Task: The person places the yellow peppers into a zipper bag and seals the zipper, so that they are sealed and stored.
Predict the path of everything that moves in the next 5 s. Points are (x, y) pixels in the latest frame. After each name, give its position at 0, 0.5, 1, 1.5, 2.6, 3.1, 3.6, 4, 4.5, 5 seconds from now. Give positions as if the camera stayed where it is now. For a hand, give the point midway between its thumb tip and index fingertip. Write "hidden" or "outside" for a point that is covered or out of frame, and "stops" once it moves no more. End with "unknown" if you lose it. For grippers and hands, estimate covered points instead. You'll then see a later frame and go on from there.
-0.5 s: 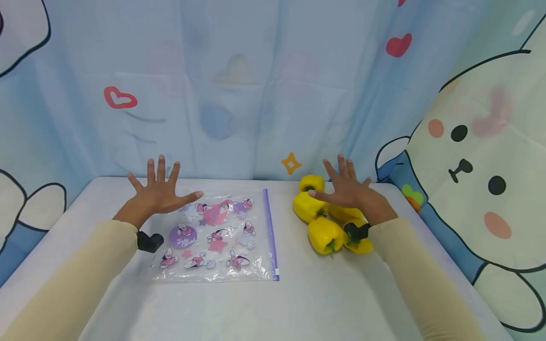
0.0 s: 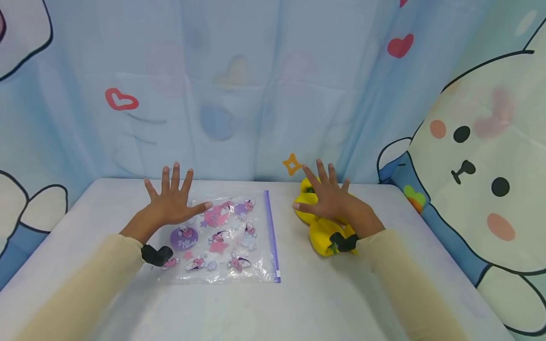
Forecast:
left hand: (217, 187) (232, 206) (242, 220) (250, 233) (253, 238) (252, 236) (269, 241) (266, 244) (263, 245) (256, 241)
right hand: (314, 185) (295, 201) (283, 217) (282, 226) (287, 227) (282, 229) (281, 232) (280, 232) stops

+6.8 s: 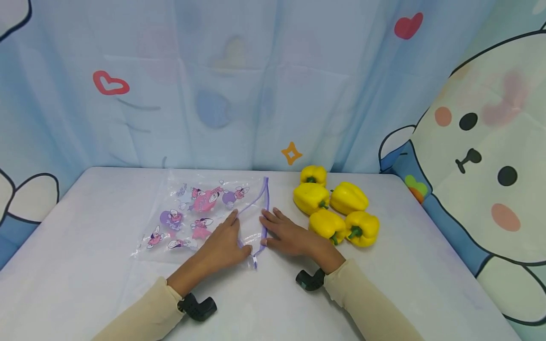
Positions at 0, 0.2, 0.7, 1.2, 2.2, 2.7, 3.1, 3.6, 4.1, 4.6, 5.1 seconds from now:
clear printed zipper bag with purple zip: (209, 219) (208, 219) (208, 217) (207, 208) (209, 202) (212, 197) (214, 195) (219, 197) (222, 198) (225, 200) (225, 203)
yellow bell pepper: (327, 225) (327, 225) (327, 225) (327, 225) (327, 225) (327, 225) (327, 225) (323, 227) (319, 228) (315, 221) (304, 211)
left hand: (260, 229) (259, 229) (257, 225) (249, 212) (244, 211) (241, 206) (239, 203) (238, 203) (237, 203) (239, 205) (240, 208)

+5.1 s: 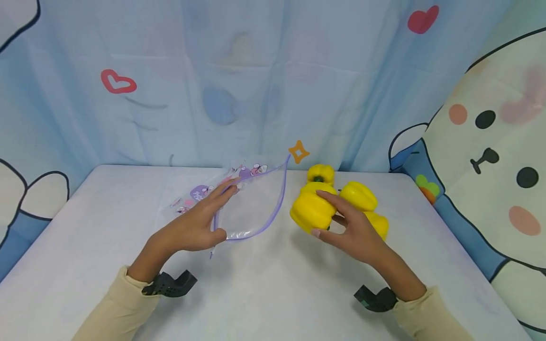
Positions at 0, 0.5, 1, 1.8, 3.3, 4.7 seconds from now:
clear printed zipper bag with purple zip: (232, 202) (234, 207) (237, 211) (234, 210) (237, 210) (238, 218)
yellow bell pepper: (312, 213) (307, 207) (281, 217) (274, 225) (264, 222) (252, 233)
left hand: (247, 207) (253, 214) (260, 220) (261, 218) stops
right hand: (329, 211) (327, 207) (301, 215) (288, 220) (292, 214) (324, 199)

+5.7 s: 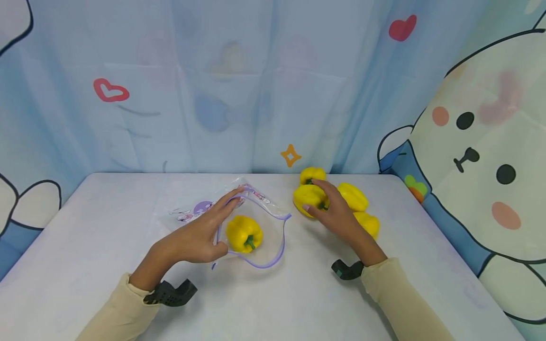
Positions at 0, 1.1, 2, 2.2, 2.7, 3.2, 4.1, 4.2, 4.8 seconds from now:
yellow bell pepper: (310, 200) (307, 202) (297, 198) (299, 195) (298, 193) (282, 214) (260, 243) (259, 245) (251, 240)
right hand: (322, 193) (324, 198) (320, 193) (322, 191) (325, 189) (312, 209) (288, 233) (286, 234) (278, 233)

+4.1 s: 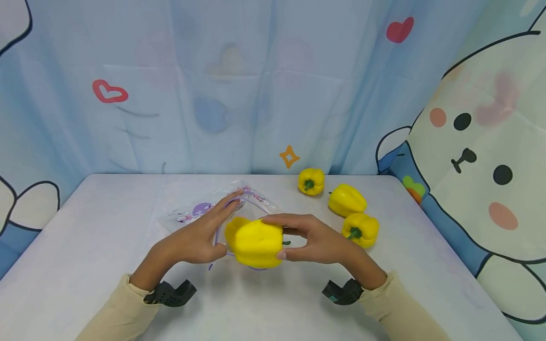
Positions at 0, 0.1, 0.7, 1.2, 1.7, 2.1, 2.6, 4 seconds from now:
yellow bell pepper: (258, 243) (258, 245) (249, 241) (245, 241) (249, 227) (245, 231) (242, 235) (242, 235)
right hand: (286, 234) (284, 235) (276, 234) (272, 234) (278, 223) (277, 224) (279, 227) (316, 207)

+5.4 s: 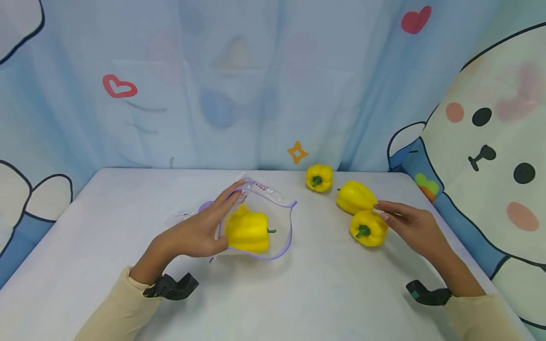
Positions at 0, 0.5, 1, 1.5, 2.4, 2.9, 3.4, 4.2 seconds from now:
yellow bell pepper: (369, 228) (369, 228) (369, 228) (367, 228) (351, 231) (332, 233) (314, 233) (291, 228)
right hand: (390, 208) (390, 213) (385, 218) (384, 220) (368, 221) (350, 222) (335, 224) (316, 220)

